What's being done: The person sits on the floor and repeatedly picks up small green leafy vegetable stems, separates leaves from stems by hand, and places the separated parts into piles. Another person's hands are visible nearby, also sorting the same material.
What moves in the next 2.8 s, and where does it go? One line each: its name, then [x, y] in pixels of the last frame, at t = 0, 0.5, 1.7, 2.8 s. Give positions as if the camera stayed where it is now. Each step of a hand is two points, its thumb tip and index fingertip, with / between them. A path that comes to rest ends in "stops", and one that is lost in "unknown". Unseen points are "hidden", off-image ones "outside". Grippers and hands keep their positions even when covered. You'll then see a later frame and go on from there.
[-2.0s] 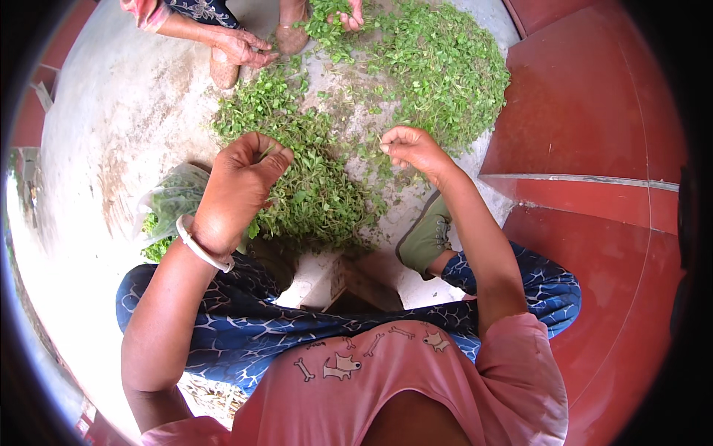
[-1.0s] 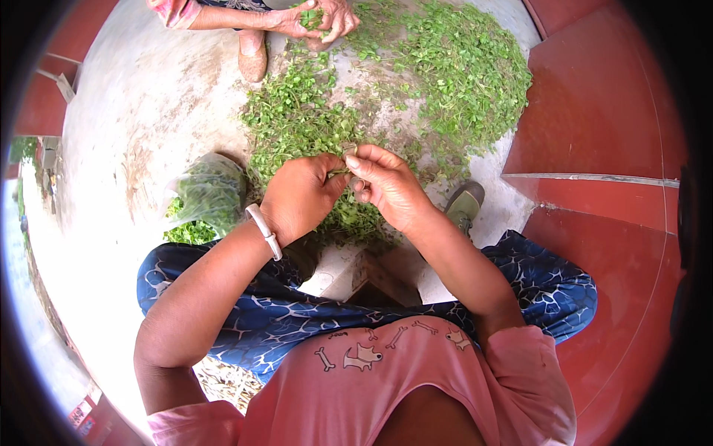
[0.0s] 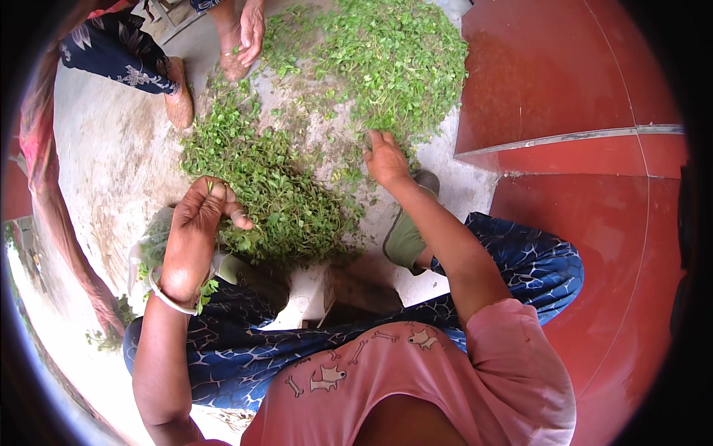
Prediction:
bunch of green leafy stems: [212, 190] [199, 190] [265, 172] [224, 178]
left hand: [219, 186]/[232, 196] [212, 183]/[216, 199] [276, 169]/[290, 172] [236, 177]/[245, 187]
right hand: [365, 151]/[368, 137] [373, 112]/[380, 104] [306, 153]/[302, 154] [275, 183]/[272, 187]

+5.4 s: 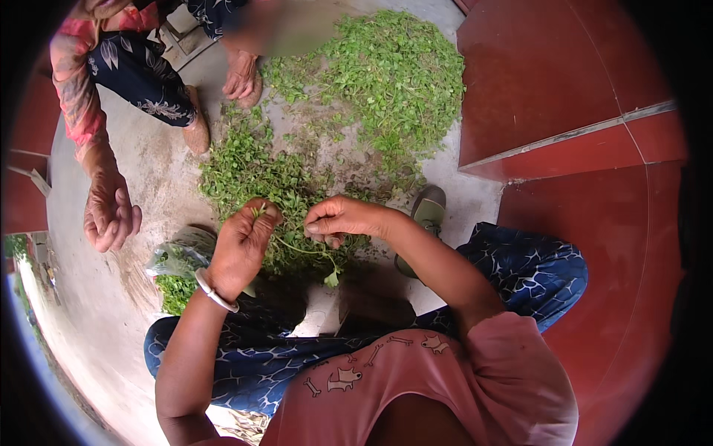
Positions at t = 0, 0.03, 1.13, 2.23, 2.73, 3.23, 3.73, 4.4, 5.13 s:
bunch of green leafy stems: [258, 213] [258, 210] [260, 212] [277, 220] [231, 208] [236, 214] [242, 208] [288, 218] [260, 212]
thin green sprig: hidden hidden [350, 155] [286, 207] hidden hidden hidden hidden hidden
left hand: [278, 220]/[281, 224] [274, 214]/[279, 222] [282, 209]/[283, 213] [284, 224]/[285, 219] [250, 202]/[258, 211] [251, 205]/[259, 218] [265, 204]/[260, 212] [302, 220]/[303, 211] [275, 215]/[278, 217]
right hand: [313, 226]/[314, 230] [319, 222]/[319, 224] [354, 152]/[356, 151] [291, 208]/[291, 209] [367, 154]/[370, 144] [379, 127]/[384, 131] [364, 159]/[364, 158] [318, 213]/[314, 211] [316, 237]/[315, 238]

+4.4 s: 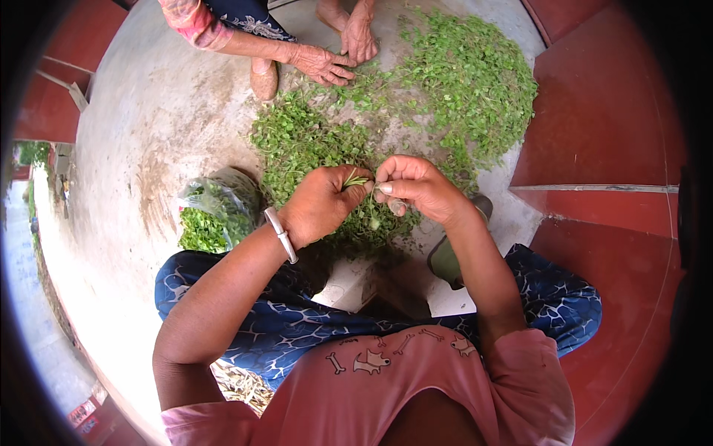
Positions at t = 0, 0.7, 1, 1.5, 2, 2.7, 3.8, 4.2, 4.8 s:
bunch of green leafy stems: [353, 182] [327, 167] [325, 157] [331, 157] [330, 162] [329, 165] [322, 170] [333, 175] [332, 182]
left hand: [369, 188]/[370, 179] [342, 175]/[344, 178] [340, 161]/[343, 167] [349, 160]/[348, 170] [348, 165]/[345, 173] [346, 175]/[341, 176] [332, 178]/[328, 176] [344, 180]/[344, 185] [342, 188]/[342, 184]
right hand: [385, 185]/[381, 183] [371, 210]/[368, 210] [441, 150]/[453, 146] [420, 168]/[424, 165] [436, 159]/[438, 154] [425, 161]/[423, 160] [419, 182]/[418, 175] [432, 179]/[433, 175] [469, 172]/[468, 165]

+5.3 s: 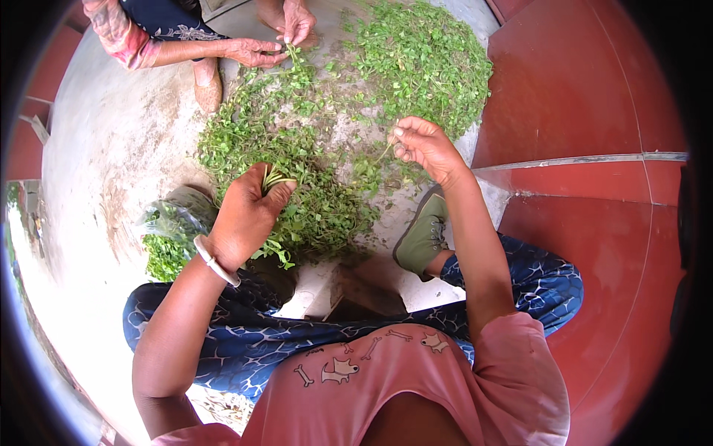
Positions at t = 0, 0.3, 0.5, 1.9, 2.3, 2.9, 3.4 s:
bunch of green leafy stems: [273, 181] [275, 182] [289, 190] [246, 185] [311, 190] [234, 179] [210, 175]
long-stemmed leafy sprig: [383, 155] [357, 164] [325, 182] [262, 157] [326, 172] [261, 150] [234, 136]
left hand: [290, 185]/[276, 194] [296, 189]/[297, 190] [317, 196]/[313, 192] [265, 183]/[267, 183] [318, 192]/[316, 179] [259, 173]/[258, 180] [231, 166]/[240, 169]
right hand: [397, 130]/[395, 132] [366, 136]/[364, 138] [333, 149]/[334, 155] [388, 115]/[405, 113] [425, 123]/[438, 117] [400, 129]/[414, 116] [420, 173]/[420, 163]

